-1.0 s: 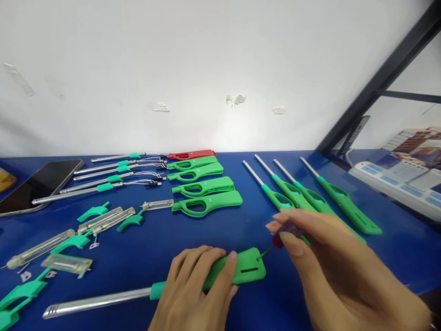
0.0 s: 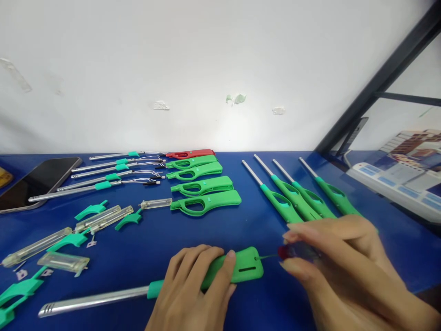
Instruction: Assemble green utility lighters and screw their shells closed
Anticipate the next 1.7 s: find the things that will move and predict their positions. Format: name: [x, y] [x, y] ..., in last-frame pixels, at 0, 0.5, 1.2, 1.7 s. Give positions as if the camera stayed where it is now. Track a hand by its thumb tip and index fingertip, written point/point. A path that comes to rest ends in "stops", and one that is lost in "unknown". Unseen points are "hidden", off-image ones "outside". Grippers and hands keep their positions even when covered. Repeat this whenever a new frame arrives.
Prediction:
right hand: [280, 245]/[287, 229] [282, 252]/[289, 222] [281, 247]/[294, 224] [291, 244]/[288, 222]

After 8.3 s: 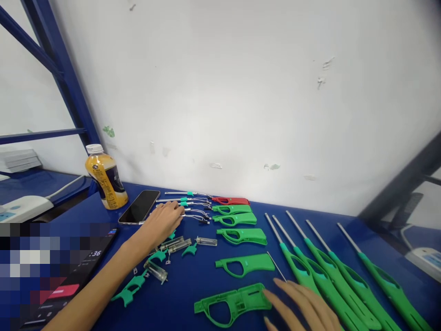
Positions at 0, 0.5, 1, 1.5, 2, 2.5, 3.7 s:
open green shell half: hidden [232, 312] [218, 329] outside outside outside outside
metal nozzle tube with wires: [176, 213] [180, 236] [173, 316] [172, 326] [171, 325] stops
left hand: [184, 223]/[184, 211] [184, 237]/[190, 227] [169, 329]/[188, 308] outside/[186, 320] [161, 330]/[187, 322] [165, 330]/[188, 316] outside/[186, 315]

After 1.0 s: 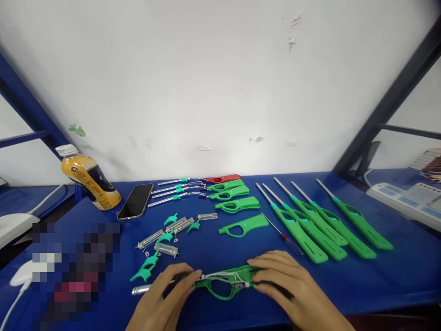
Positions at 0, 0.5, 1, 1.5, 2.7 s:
left hand: [187, 290]/[200, 271] [184, 294]/[201, 281] [182, 294]/[202, 282] [184, 293]/[202, 278] [184, 294]/[200, 278]
right hand: [254, 289]/[251, 284] [257, 289]/[250, 284] [257, 288]/[251, 285] [244, 289]/[240, 284] [246, 285]/[234, 281]

